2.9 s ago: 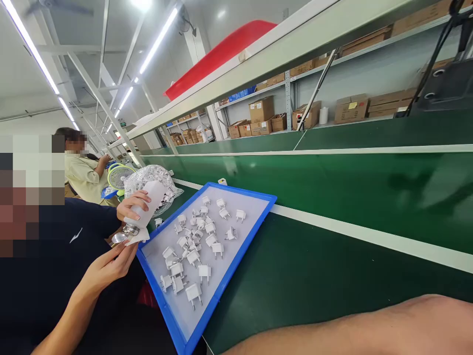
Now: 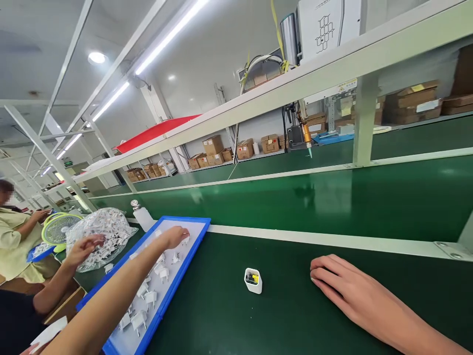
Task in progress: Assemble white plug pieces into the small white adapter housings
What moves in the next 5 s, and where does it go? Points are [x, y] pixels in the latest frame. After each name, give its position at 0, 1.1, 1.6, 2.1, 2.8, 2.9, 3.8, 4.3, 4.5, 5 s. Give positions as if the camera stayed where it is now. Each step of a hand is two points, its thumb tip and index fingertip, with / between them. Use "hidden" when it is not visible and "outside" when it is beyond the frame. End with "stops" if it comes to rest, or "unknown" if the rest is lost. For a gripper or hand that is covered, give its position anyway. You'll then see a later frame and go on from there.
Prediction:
white adapter housing: [253, 281] hidden hidden hidden [321, 307] [320, 304] [329, 312] [327, 309] [327, 307] [327, 303]
white two-pin plug piece: hidden [330, 303] [331, 293] [333, 284] [321, 285] [321, 285] [324, 288] [328, 295] stops
right hand: [318, 276]/[314, 282] [318, 307]/[316, 280] unknown

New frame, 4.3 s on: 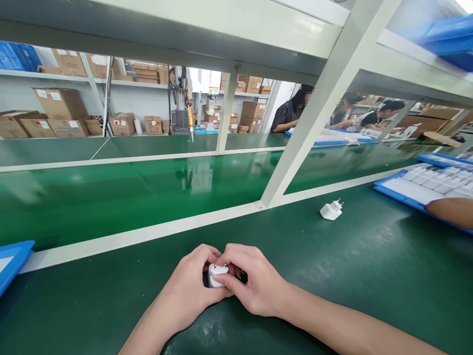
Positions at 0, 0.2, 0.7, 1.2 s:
white adapter housing: [217, 281] [216, 279] [216, 275] [330, 232]
white two-pin plug piece: [219, 269] [218, 268] [219, 266] [340, 220]
left hand: [229, 285]/[223, 271] [229, 286]/[222, 270] [229, 282]/[223, 266] [222, 269]/[220, 254]
right hand: [217, 272]/[220, 274] [217, 273]/[221, 274] [219, 270]/[227, 275] [331, 222]/[339, 228]

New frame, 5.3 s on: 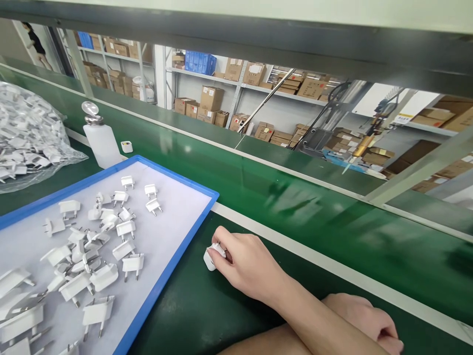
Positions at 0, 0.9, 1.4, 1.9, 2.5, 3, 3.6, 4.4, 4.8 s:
white adapter housing: [211, 260] [208, 260] [252, 280] [300, 274] [397, 347] [386, 352] outside stops
white two-pin plug piece: [219, 251] [244, 267] [258, 277] [317, 275] outside outside outside outside outside
right hand: [216, 250]/[222, 252] [217, 250]/[222, 252] [262, 269]/[267, 280] [315, 283]/[308, 272] outside/[399, 328] outside/[411, 353] outside outside outside

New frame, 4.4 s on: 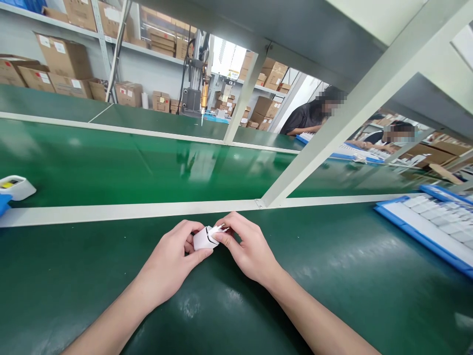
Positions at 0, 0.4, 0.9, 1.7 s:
white adapter housing: [202, 240] [202, 241] [203, 241] [268, 267]
white two-pin plug piece: [214, 234] [214, 235] [213, 234] [280, 259]
left hand: [210, 246]/[208, 236] [211, 247]/[212, 235] [211, 250]/[212, 237] [217, 263]/[219, 256]
right hand: [217, 230]/[216, 233] [214, 233]/[214, 235] [215, 232]/[217, 239] [280, 256]/[286, 261]

